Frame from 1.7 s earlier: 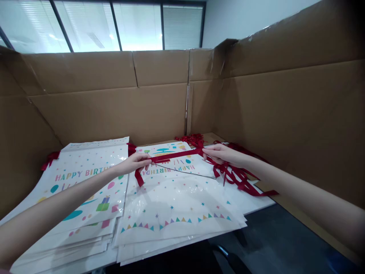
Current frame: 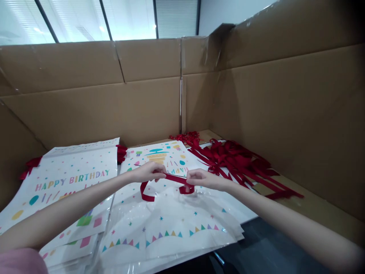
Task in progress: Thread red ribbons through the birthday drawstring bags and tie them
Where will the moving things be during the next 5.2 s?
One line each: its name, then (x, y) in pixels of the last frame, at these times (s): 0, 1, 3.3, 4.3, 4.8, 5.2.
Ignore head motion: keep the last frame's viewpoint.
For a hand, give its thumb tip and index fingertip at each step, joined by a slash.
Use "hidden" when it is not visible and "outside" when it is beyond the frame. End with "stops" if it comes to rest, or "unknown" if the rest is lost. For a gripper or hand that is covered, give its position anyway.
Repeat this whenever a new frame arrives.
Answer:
red ribbon: (178, 180) (201, 148) (206, 185) (223, 253) (223, 250) (227, 264)
thin metal threading wire: (178, 177) (172, 173) hidden outside outside outside
left hand: (168, 176)/(164, 180) (141, 155)/(146, 155) unknown
right hand: (186, 181)/(191, 186) (253, 142)/(248, 138) (198, 205)/(195, 204) outside/(187, 264) outside/(189, 252) outside/(178, 272)

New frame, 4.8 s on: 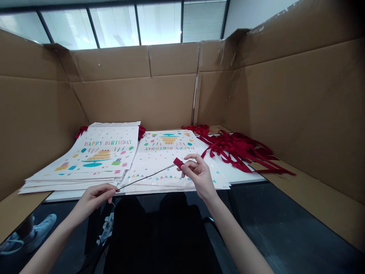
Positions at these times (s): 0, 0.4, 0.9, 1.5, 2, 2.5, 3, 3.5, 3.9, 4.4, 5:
red ribbon: (204, 154) (205, 157) (209, 153) (195, 165) (196, 169) (199, 159) (219, 130) (216, 165) (233, 178) (237, 183) (235, 183)
thin metal threading wire: (140, 180) (146, 185) (149, 182) (159, 181) (159, 180) (167, 171) (208, 108) (213, 151) (215, 164) (218, 168) (217, 169)
left hand: (116, 190)/(117, 193) (120, 195)/(123, 199) (125, 197)/(129, 200) (135, 202)/(139, 208) (138, 201)/(143, 206) (154, 188)/(158, 190) (161, 176)/(165, 167) (165, 178)/(163, 179) (204, 170)/(205, 165) (205, 170)/(208, 167) (203, 166)/(205, 169)
right hand: (182, 165)/(185, 160) (182, 169)/(177, 165) (183, 159)/(182, 162) (185, 155)/(186, 158) (185, 155)/(183, 155) (192, 136)/(193, 140) (205, 105)/(209, 107) (211, 151)/(218, 150) (212, 165)/(220, 166) (216, 170)/(223, 172) (215, 171)/(221, 172)

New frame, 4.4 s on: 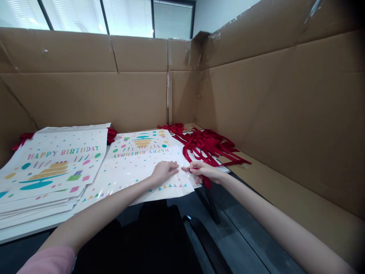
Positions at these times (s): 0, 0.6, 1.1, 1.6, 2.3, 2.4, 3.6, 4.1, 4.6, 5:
red ribbon: (206, 181) (204, 181) (200, 183) (199, 183) (198, 185) (199, 185) (204, 180) (203, 179) (203, 177) (203, 176)
thin metal threading wire: (189, 168) (188, 170) (185, 169) (186, 171) (182, 172) (182, 172) (220, 166) (219, 166) (220, 165) (190, 176)
left hand: (178, 171)/(181, 167) (177, 168)/(179, 169) (175, 170)/(178, 170) (179, 172)/(178, 172) (177, 170)/(177, 172) (177, 170)/(177, 172) (178, 172)/(179, 173) (178, 173)/(179, 174) (179, 174)/(179, 174) (176, 178)/(181, 177)
right hand: (187, 171)/(194, 171) (186, 172)/(192, 172) (183, 173)/(188, 172) (183, 173)/(188, 172) (180, 174)/(186, 174) (180, 173)/(186, 174) (179, 174)/(185, 173) (178, 174)/(184, 172) (178, 176)/(183, 171) (180, 178)/(184, 173)

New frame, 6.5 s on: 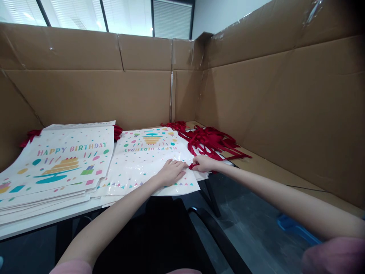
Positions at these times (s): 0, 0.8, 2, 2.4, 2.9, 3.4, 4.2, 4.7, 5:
red ribbon: (193, 166) (199, 167) (196, 162) (196, 164) (202, 166) (204, 167) (206, 172) (203, 168) (199, 167)
right hand: (194, 169)/(196, 169) (192, 169)/(191, 164) (201, 171)/(196, 166) (197, 173)/(195, 168) (203, 173)/(206, 171) (207, 165)/(211, 173) (216, 178)/(219, 175) (215, 171)/(215, 169) (206, 170)/(206, 169)

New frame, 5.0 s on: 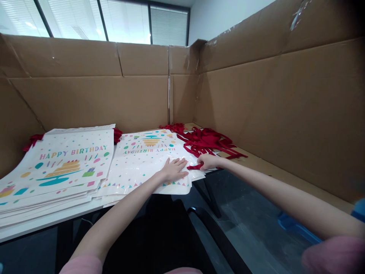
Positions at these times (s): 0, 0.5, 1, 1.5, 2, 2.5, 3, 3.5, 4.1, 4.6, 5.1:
red ribbon: (196, 167) (193, 167) (193, 167) (201, 167) (209, 169) (217, 173) (220, 173) (204, 170) (198, 164) (204, 163) (204, 160)
right hand: (203, 170)/(202, 169) (193, 171)/(194, 169) (194, 172)/(193, 170) (206, 171)/(215, 172) (224, 168)/(231, 176) (237, 179)/(246, 181) (245, 180)/(247, 180) (216, 175)/(219, 174) (198, 169)/(199, 169) (206, 166)/(207, 165) (202, 164)/(209, 165)

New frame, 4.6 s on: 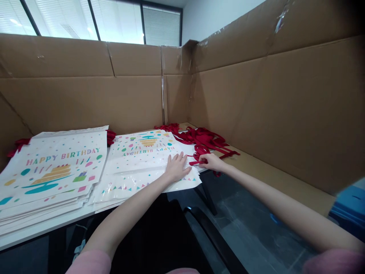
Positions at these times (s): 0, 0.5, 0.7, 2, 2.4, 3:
red ribbon: (198, 162) (198, 159) (198, 159) (203, 157) (199, 157) (191, 142)
left hand: (192, 167)/(188, 156) (170, 173)/(167, 162) (170, 173)/(167, 163) (110, 179)/(107, 179) stops
right hand: (200, 166)/(201, 165) (196, 164)/(203, 164) (196, 165)/(202, 165) (213, 153)/(210, 152) (202, 153)/(196, 150) (192, 122)/(191, 120)

